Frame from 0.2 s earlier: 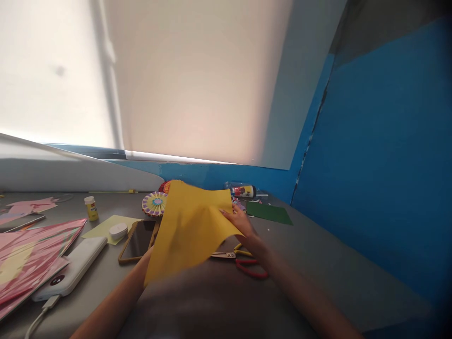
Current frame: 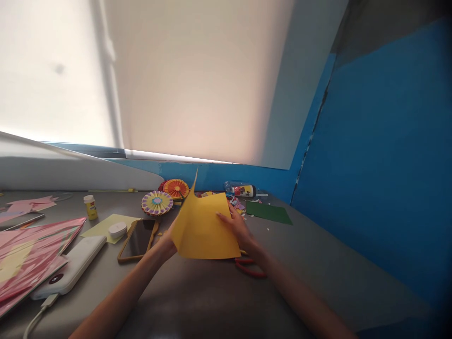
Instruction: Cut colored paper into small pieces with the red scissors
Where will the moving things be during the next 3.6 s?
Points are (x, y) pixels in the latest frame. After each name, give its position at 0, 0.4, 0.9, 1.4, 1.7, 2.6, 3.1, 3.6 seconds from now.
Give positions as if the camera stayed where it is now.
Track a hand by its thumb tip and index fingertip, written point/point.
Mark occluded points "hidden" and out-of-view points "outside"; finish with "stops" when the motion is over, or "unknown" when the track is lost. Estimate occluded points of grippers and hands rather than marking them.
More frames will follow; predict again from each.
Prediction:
large yellow paper sheet: (203, 224) (204, 231) (205, 237) (208, 249) (209, 247) (215, 234) (216, 225) (220, 220)
left hand: (191, 213)/(191, 205) (203, 222)/(196, 209) (201, 224)/(200, 220) (192, 212)/(196, 211) (187, 207)/(192, 210) (196, 216)/(200, 219) (200, 222)/(203, 228) (203, 228)/(206, 232)
right hand: (218, 212)/(219, 202) (214, 217)/(213, 205) (219, 212)/(217, 213) (218, 216)/(216, 220) (219, 216)/(214, 216) (226, 209)/(234, 218) (231, 205)/(241, 216) (239, 201)/(237, 206)

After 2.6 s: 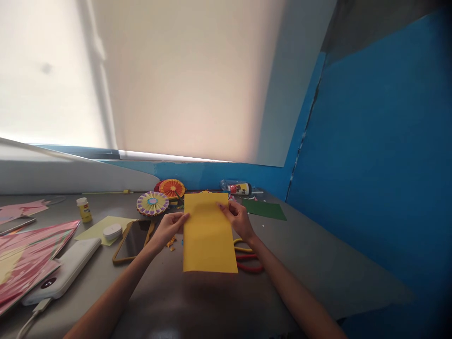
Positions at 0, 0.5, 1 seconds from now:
large yellow paper sheet: (209, 232) (211, 222) (214, 218)
left hand: (191, 214)/(195, 218) (194, 220)/(198, 227) (198, 226)/(201, 230)
right hand: (221, 206)/(229, 215) (225, 203)/(235, 214) (233, 199)/(232, 204)

